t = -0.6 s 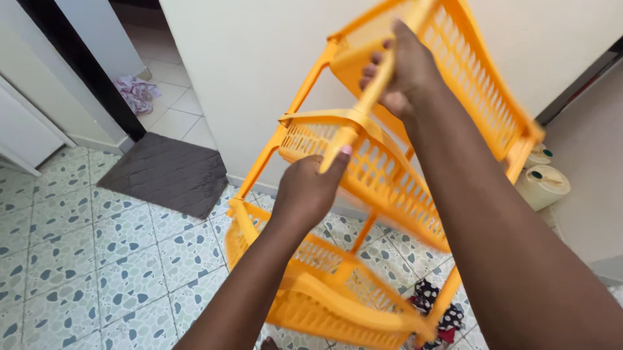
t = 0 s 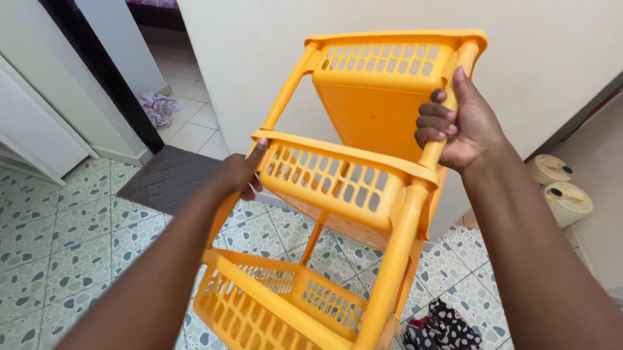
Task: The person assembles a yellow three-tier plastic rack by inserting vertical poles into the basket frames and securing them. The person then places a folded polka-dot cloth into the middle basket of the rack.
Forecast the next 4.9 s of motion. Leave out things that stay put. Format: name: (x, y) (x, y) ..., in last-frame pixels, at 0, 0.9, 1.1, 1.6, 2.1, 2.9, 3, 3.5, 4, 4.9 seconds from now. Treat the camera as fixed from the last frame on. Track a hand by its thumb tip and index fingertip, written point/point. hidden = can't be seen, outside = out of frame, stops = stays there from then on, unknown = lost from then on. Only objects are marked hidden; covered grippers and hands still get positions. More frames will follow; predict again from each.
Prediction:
yellow three-tier plastic rack: (336, 190) (339, 188) (347, 187) (348, 204) (376, 259) (371, 257) (373, 249) (375, 237) (382, 236) (377, 250)
left hand: (261, 141)/(252, 173) (252, 127)/(268, 154) (257, 125)/(262, 160) (317, 111)/(297, 116) (374, 175)/(342, 158) (330, 237)/(326, 221) (324, 239)/(323, 221) (345, 260)/(348, 229) (349, 280)/(353, 277) (341, 280)/(345, 274)
right hand: (463, 69)/(446, 101) (421, 121)/(433, 143) (428, 119)/(440, 141) (367, 158)/(365, 168) (307, 219)/(312, 211) (401, 278)/(401, 258) (396, 280)/(395, 260) (373, 266)/(374, 253) (381, 294)/(376, 278) (374, 290)/(369, 278)

